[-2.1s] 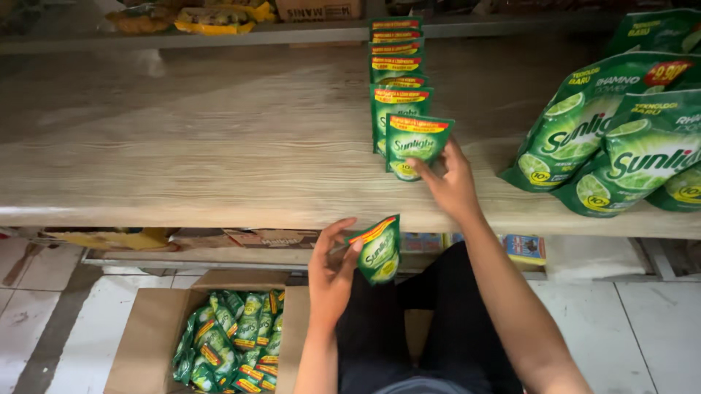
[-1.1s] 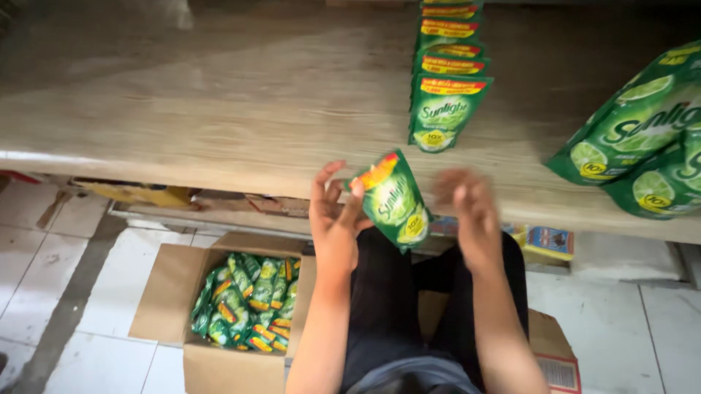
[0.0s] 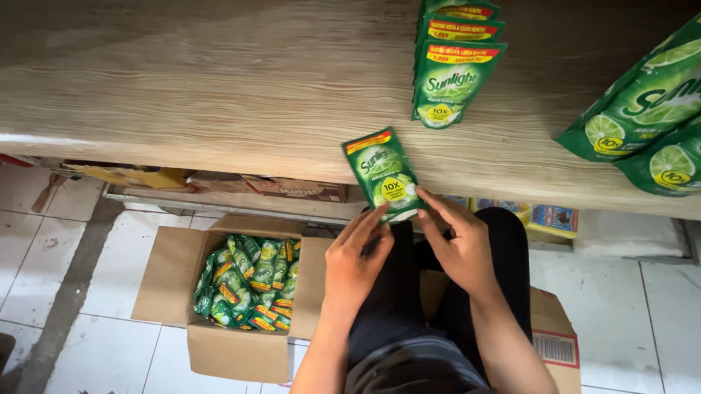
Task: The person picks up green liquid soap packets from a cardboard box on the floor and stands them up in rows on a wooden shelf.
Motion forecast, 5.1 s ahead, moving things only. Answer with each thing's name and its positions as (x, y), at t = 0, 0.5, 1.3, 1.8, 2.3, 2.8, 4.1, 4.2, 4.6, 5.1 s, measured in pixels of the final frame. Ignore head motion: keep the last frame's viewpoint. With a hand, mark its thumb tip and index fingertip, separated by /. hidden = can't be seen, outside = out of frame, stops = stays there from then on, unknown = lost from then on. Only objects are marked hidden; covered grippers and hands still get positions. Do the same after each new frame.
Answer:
small green Sunlight soap packet: (383, 175) (390, 173) (429, 104) (443, 88) (441, 91) (427, 105) stops
small green Sunlight soap packet: hidden hidden hidden hidden hidden hidden hidden (291, 257) (271, 257) (315, 202)
left hand: (387, 232)/(382, 203) (380, 231)/(356, 191) (399, 129)/(400, 121) (405, 114)/(395, 84) (402, 124)/(397, 91) (400, 151)/(396, 118) (290, 253)/(291, 247) (284, 256)/(285, 249) (258, 259)/(261, 256) (313, 219)/(304, 204)
right hand: (420, 216)/(421, 188) (424, 212)/(425, 177) (439, 137)/(440, 125) (456, 119)/(454, 110) (456, 124)/(455, 112) (463, 138)/(467, 126) (318, 268)/(313, 241) (316, 262)/(312, 237) (289, 257)/(285, 242) (339, 200)/(339, 200)

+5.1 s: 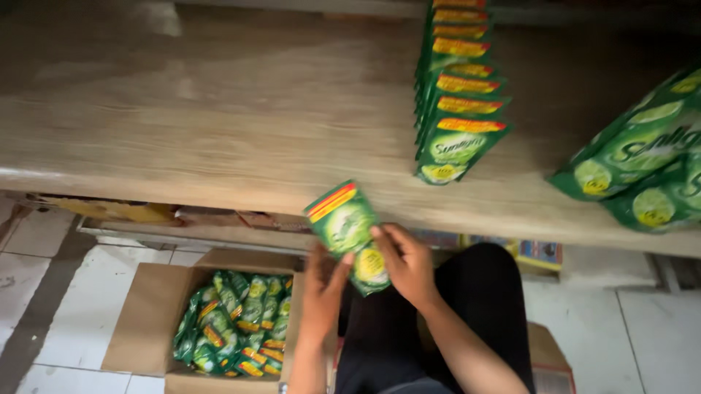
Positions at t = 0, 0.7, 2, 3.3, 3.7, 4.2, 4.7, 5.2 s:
small green Sunlight soap packet: (456, 150) (456, 150) (456, 150) (458, 153) (455, 151) (461, 144) (465, 141) (441, 138)
small green Sunlight soap packet: (468, 107) (468, 107) (468, 107) (472, 116) (472, 115) (477, 109) (478, 108) (452, 104)
small green Sunlight soap packet: (466, 86) (466, 86) (466, 86) (469, 93) (468, 94) (472, 92) (472, 92) (450, 90)
small green Sunlight soap packet: (468, 70) (468, 70) (468, 70) (475, 75) (474, 77) (477, 76) (471, 75) (443, 73)
small green Sunlight soap packet: (459, 49) (459, 49) (459, 49) (470, 56) (470, 57) (471, 57) (463, 60) (434, 57)
small green Sunlight soap packet: (459, 32) (459, 32) (459, 32) (480, 33) (477, 37) (479, 35) (470, 39) (439, 37)
small green Sunlight soap packet: (460, 16) (460, 16) (460, 16) (492, 17) (492, 22) (495, 19) (486, 20) (450, 19)
small green Sunlight soap packet: (460, 3) (460, 3) (460, 3) (485, 3) (484, 10) (484, 5) (472, 4) (424, 5)
small green Sunlight soap packet: (350, 236) (373, 208) (524, 156) (531, 160) stops
left hand: (350, 253)/(340, 237) (402, 266)/(387, 226) (473, 237)/(468, 199) (494, 182)/(518, 146) (479, 184)/(512, 148) (476, 178)/(513, 142) (454, 171)/(507, 139) (426, 174)/(475, 136)
right hand: (376, 235)/(374, 235) (418, 248)/(419, 220) (558, 175)/(558, 166) (513, 56)/(484, 48) (517, 55)/(467, 52) (511, 55)/(460, 50) (501, 61)/(451, 57) (474, 63)/(428, 63)

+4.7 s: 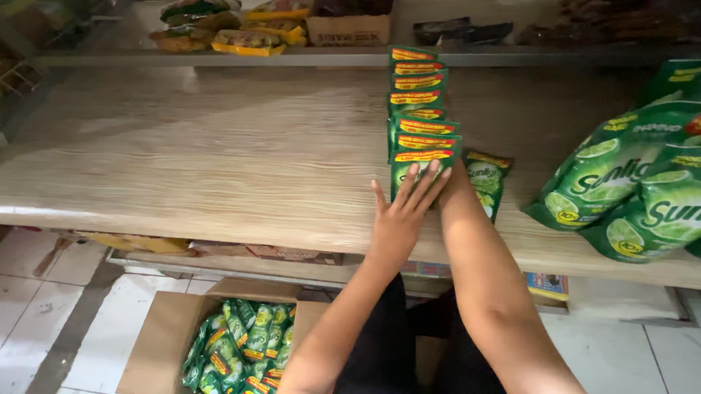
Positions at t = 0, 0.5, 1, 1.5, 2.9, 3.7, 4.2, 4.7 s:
small green Sunlight soap packet: (423, 173) (398, 171) (345, 168) (286, 169) (259, 179) (259, 177) stops
small green Sunlight soap packet: (426, 143) (399, 140) (338, 139) (273, 140) (265, 147) stops
small green Sunlight soap packet: (425, 128) (401, 127) (339, 127) (277, 130) (265, 127) stops
small green Sunlight soap packet: (423, 114) (395, 113) (335, 112) (275, 117) (266, 116) stops
small green Sunlight soap packet: (415, 101) (387, 100) (328, 102) (271, 106) (267, 102) stops
small green Sunlight soap packet: (417, 83) (388, 83) (325, 86) (269, 90) (263, 88) stops
small green Sunlight soap packet: (417, 69) (380, 71) (305, 74) (243, 78) (246, 69) stops
small green Sunlight soap packet: (413, 55) (369, 59) (300, 63) (245, 69) (284, 70) (285, 62) stops
left hand: (409, 200)/(448, 171) (384, 204)/(420, 169) (340, 195)/(364, 161) (300, 201)/(304, 163) (282, 207)/(249, 178) stops
right hand: (449, 99)/(406, 98) (423, 104)/(383, 105) (360, 102)/(324, 109) (302, 92)/(267, 98) (306, 96)/(303, 90) (309, 116)/(300, 101) (316, 113)/(314, 99) (314, 105)/(313, 100)

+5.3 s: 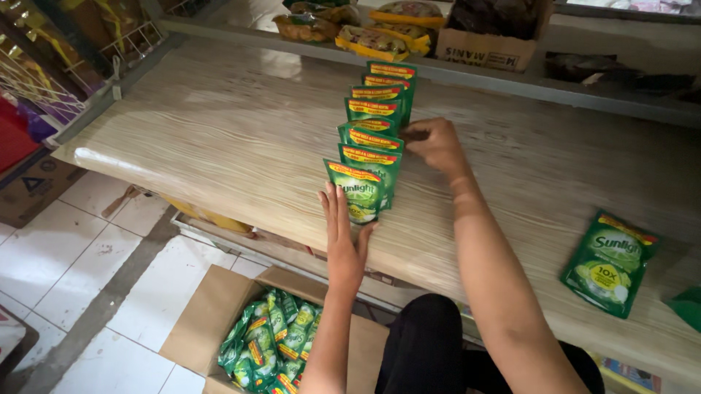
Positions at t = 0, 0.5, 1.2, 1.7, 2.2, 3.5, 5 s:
small green Sunlight soap packet: (356, 190) (354, 195) (351, 197) (351, 196) (352, 198) (344, 198) (353, 195)
small green Sunlight soap packet: (372, 163) (372, 163) (372, 163) (372, 163) (370, 167) (355, 161) (363, 159)
left hand: (374, 223)/(338, 189) (371, 226)/(337, 192) (370, 227)/(336, 194) (371, 226)/(336, 193) (371, 227)/(336, 194) (366, 226)/(328, 192) (561, 345)/(569, 311)
right hand: (407, 144)/(403, 131) (415, 158)/(406, 141) (401, 184)/(393, 164) (393, 173)/(389, 161) (403, 193)/(394, 181) (376, 203)/(379, 200) (574, 322)/(582, 296)

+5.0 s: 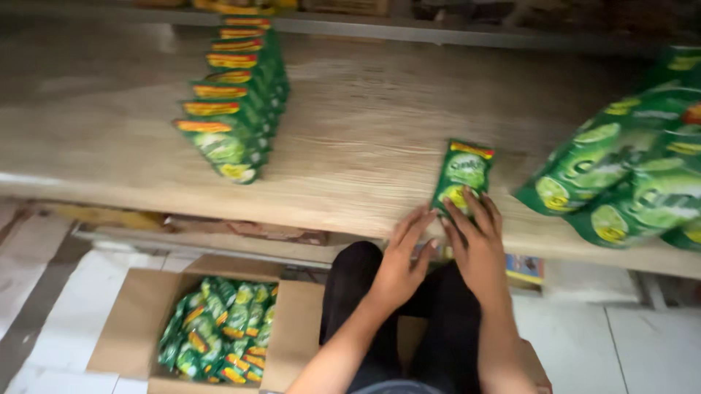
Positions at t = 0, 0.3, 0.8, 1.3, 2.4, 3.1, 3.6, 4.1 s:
small green Sunlight soap packet: (463, 181) (432, 212) (342, 244) (370, 267) (366, 223) (337, 102) (312, 67) (307, 58)
left hand: (434, 244)/(434, 214) (382, 242)/(405, 238) (337, 236)/(349, 227) (359, 241)/(362, 226) (350, 196)/(354, 190) (320, 135)/(305, 106) (326, 137)/(302, 105) (328, 137)/(307, 108)
right hand: (444, 224)/(445, 200) (435, 249)/(427, 232) (388, 266)/(393, 231) (394, 238)/(395, 243) (387, 215)/(381, 217) (346, 120)/(353, 114) (315, 94)/(324, 87) (309, 86)/(318, 81)

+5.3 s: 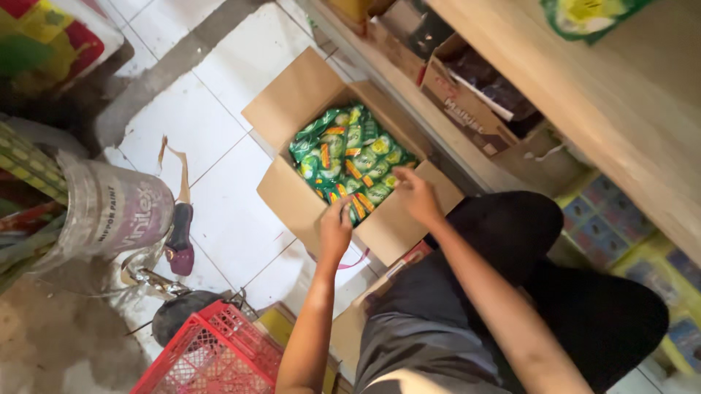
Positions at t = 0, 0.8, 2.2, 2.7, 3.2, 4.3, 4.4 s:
small green Sunlight soap packet: hidden hidden (406, 196) (390, 178) (412, 168) (566, 177) (637, 188)
small green Sunlight soap packet: hidden hidden hidden hidden (368, 179) (463, 267) (481, 282)
left hand: (347, 204)/(351, 193) (363, 173)/(358, 151) (395, 169)/(388, 150) (388, 173)/(378, 183) (372, 177)/(354, 160) (494, 204)/(486, 206) (532, 205)/(544, 220)
right hand: (397, 183)/(395, 168) (384, 205)/(378, 186) (407, 174)/(398, 178) (399, 186)/(397, 172) (407, 176)/(421, 163) (577, 208)/(573, 175) (640, 237)/(659, 191)

